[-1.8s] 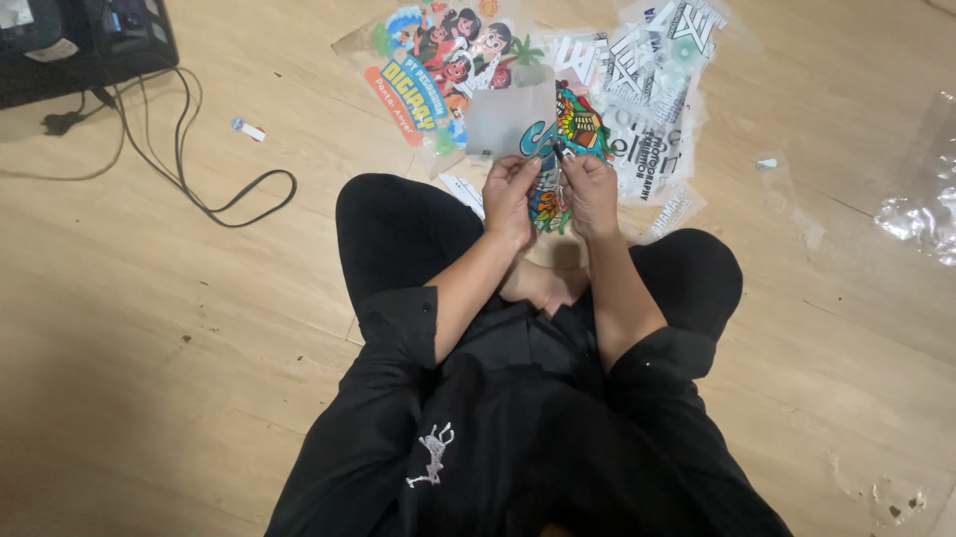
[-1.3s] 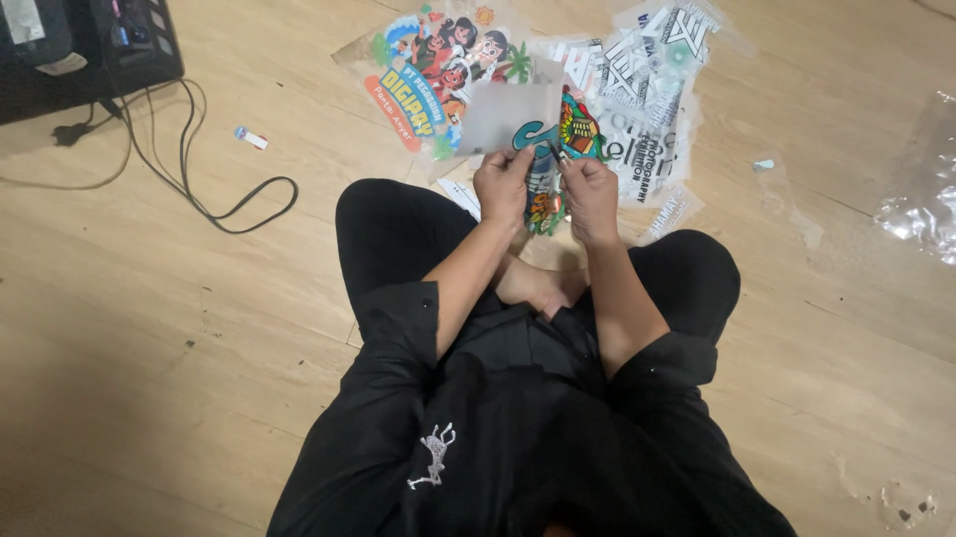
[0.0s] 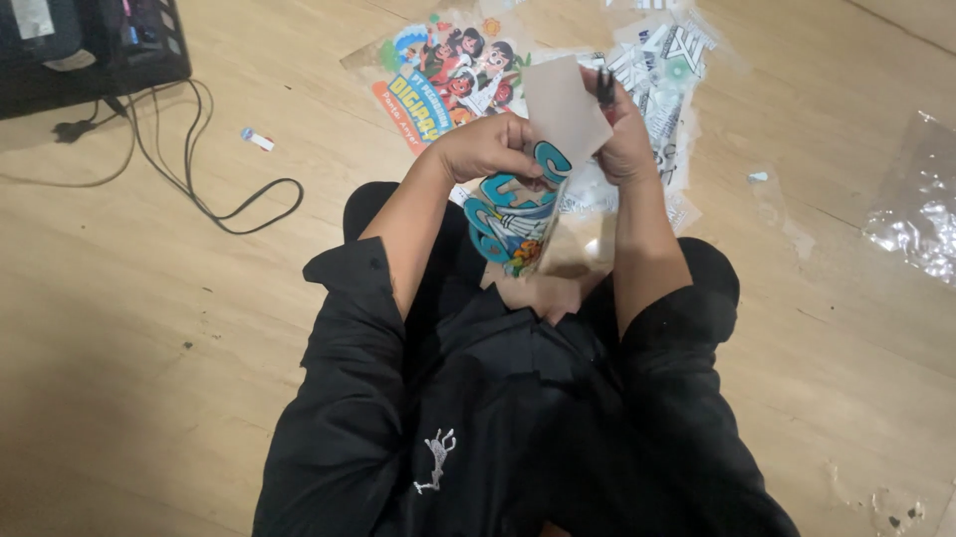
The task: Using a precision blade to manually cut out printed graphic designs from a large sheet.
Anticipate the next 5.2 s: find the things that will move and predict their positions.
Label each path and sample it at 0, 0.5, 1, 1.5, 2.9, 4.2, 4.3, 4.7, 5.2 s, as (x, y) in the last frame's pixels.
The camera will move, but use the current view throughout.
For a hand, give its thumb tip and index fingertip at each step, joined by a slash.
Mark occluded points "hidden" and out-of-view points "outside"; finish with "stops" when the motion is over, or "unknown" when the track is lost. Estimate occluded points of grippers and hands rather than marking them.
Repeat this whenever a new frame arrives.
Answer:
clear film sheet with colorful Jogja graphic and teal letters: (541, 176) (559, 94) (536, 158) (532, 173) (529, 169) stops
small red and black snips: (605, 90) (659, 106) (586, 185) (559, 199) (544, 199) stops
left hand: (533, 173)/(553, 166) (527, 36)/(516, 41) (525, 152)/(517, 155) (508, 168)/(508, 172) (521, 180)/(516, 173) (524, 194)/(525, 176) stops
right hand: (575, 113)/(581, 72) (631, 98)/(632, 100) (571, 197)/(582, 204) (560, 195)/(549, 214) (551, 196)/(552, 215) (553, 202)/(552, 208) stops

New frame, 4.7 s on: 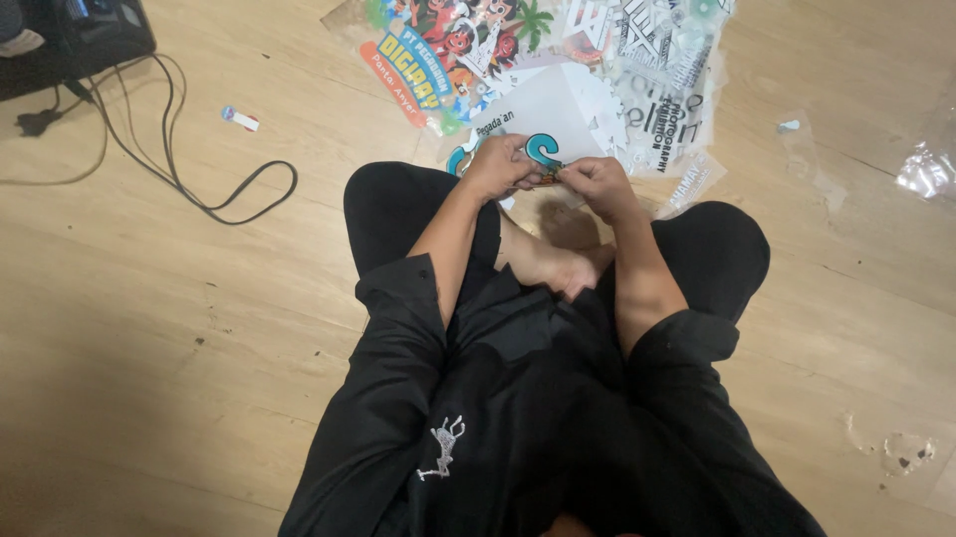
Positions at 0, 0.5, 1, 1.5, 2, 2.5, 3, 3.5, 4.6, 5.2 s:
left hand: (534, 167)/(536, 144) (534, 166)/(538, 141) (533, 159)/(534, 138) (534, 161)/(535, 143) (534, 164)/(535, 144) (535, 161)/(531, 140) (539, 163)/(536, 141) (539, 160)/(537, 139) (532, 149)/(537, 147) (534, 148)/(540, 146)

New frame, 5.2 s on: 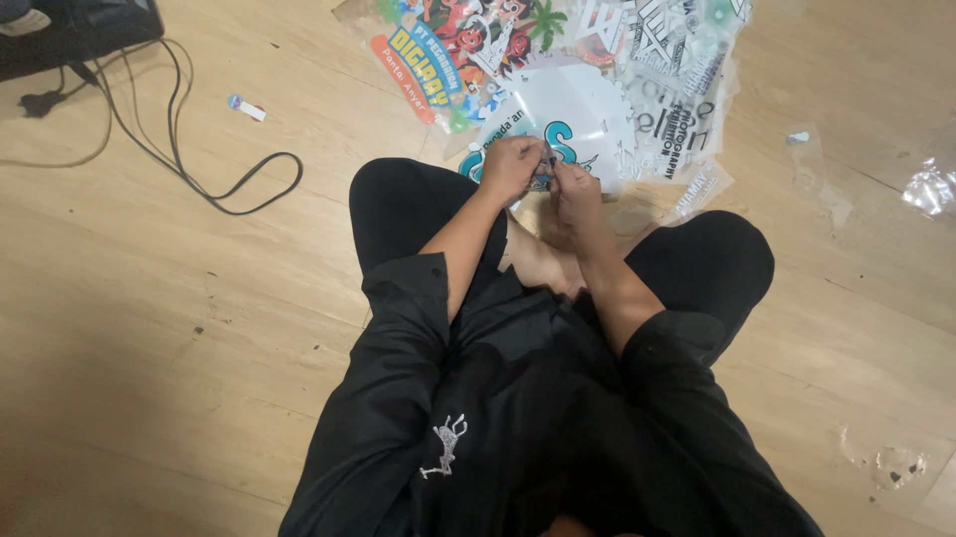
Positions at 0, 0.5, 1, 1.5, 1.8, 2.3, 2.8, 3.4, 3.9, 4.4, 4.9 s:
small red and black snips: (551, 164) (550, 164) (550, 166) (552, 170) (550, 174) (550, 177) (568, 163) (556, 150) stops
left hand: (539, 148)/(545, 147) (544, 151)/(548, 149) (544, 153)/(548, 153) (517, 107)/(509, 102) (544, 130)/(529, 123) (529, 142)/(518, 135) (482, 116)/(479, 102) (508, 123)/(513, 119) (548, 157)/(527, 122) (541, 153)/(530, 140) (533, 150)/(527, 139)
right hand: (561, 161)/(553, 182) (558, 160)/(554, 185) (557, 165)/(553, 190) (552, 165)/(551, 190) (551, 168)/(550, 192) (549, 171)/(550, 190) (560, 164)/(563, 160) (545, 157)/(548, 146) (541, 156)/(543, 157) (538, 158)/(540, 159) (561, 149)/(548, 158)

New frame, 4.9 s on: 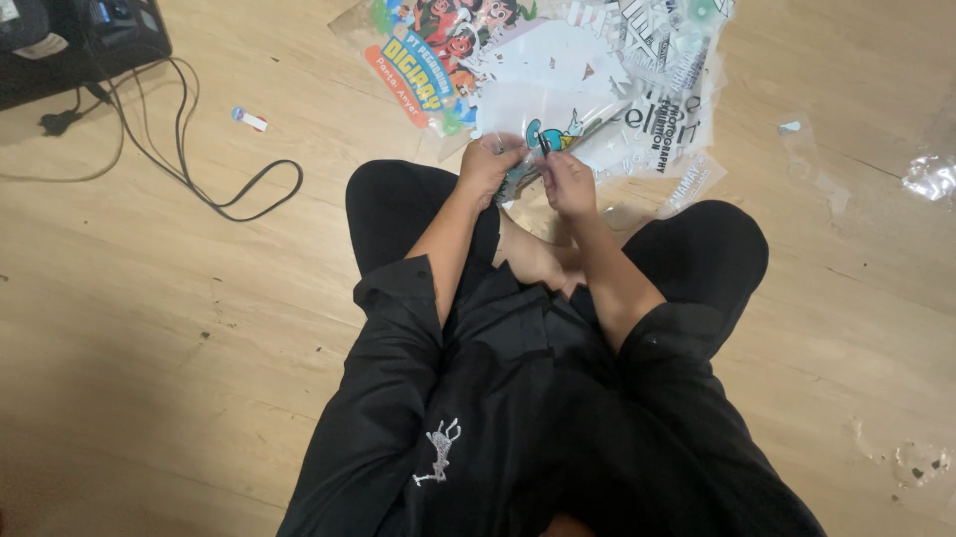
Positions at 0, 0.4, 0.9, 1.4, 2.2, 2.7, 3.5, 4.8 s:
right hand: (555, 153)/(542, 163) (545, 160)/(534, 178) (549, 157)/(542, 178) (538, 157)/(539, 178) (542, 156)/(543, 182) (542, 157)/(542, 182) (543, 158)/(536, 177) (543, 157)/(536, 176)

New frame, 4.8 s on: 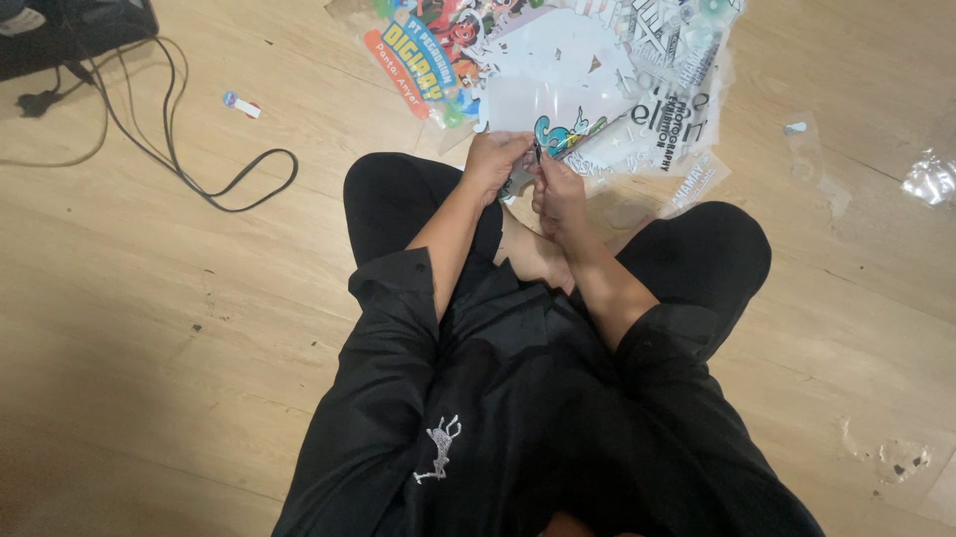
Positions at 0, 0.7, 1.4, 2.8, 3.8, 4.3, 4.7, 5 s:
clear film sheet with colorful Jogja graphic and teal letters: (553, 112) (554, 110) (554, 109) (555, 109) (556, 109) (555, 111) (552, 103) (548, 92)
small red and black snips: (538, 157) (536, 157) (537, 154) (538, 159) (540, 164) (539, 165) (537, 177) (546, 180)
left hand: (533, 141)/(534, 140) (530, 143)/(529, 127) (535, 145)/(534, 129) (540, 151)/(538, 132) (543, 153)/(540, 134) (543, 154)/(540, 146) (512, 121)/(514, 114) (486, 110)/(501, 98)
right hand: (549, 153)/(540, 172) (549, 151)/(538, 173) (553, 152)/(534, 168) (551, 157)/(531, 170) (556, 158)/(534, 173) (555, 158)/(536, 175) (548, 165)/(533, 180) (518, 172)/(538, 179)

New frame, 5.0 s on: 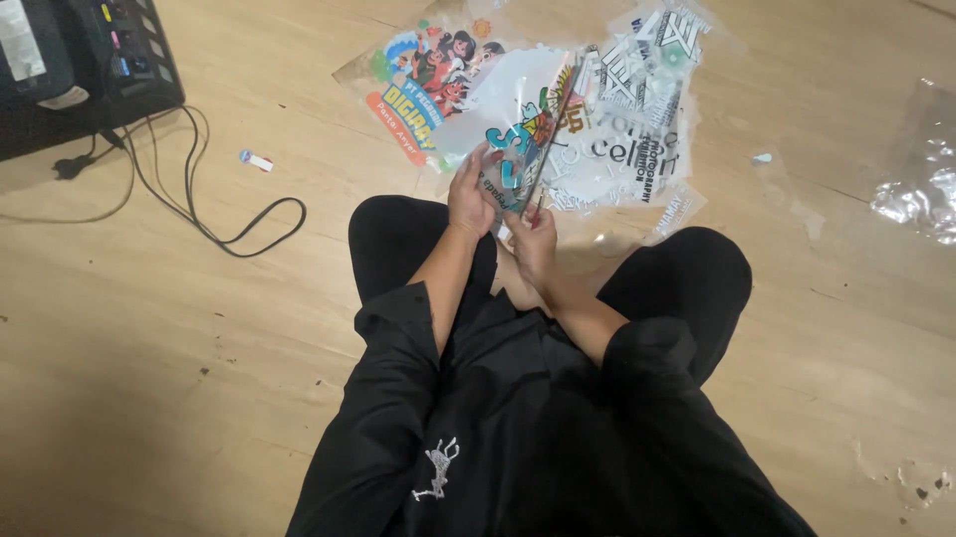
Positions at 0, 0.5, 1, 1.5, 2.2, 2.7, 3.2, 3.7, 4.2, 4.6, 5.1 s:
clear film sheet with colorful Jogja graphic and teal letters: (529, 134) (555, 112) (569, 118) (566, 118) (544, 117) (545, 125) stops
small red and black snips: (535, 213) (625, 150) (650, 152) (650, 146) (638, 161) (557, 196) (555, 196) (549, 193) stops
left hand: (472, 153)/(486, 142) (533, 180)/(523, 159) (532, 183)/(525, 167) (532, 195)/(532, 184) (505, 170)/(507, 156) (507, 173)/(511, 156) (509, 172)/(512, 155) (521, 185)/(510, 155) (527, 191)/(512, 153) stops
right hand: (507, 207)/(527, 213) (607, 152)/(611, 154) (629, 150)/(638, 156) (619, 149)/(634, 156) (621, 185)/(643, 160) (555, 205)/(552, 191) (551, 200)/(552, 191) stops

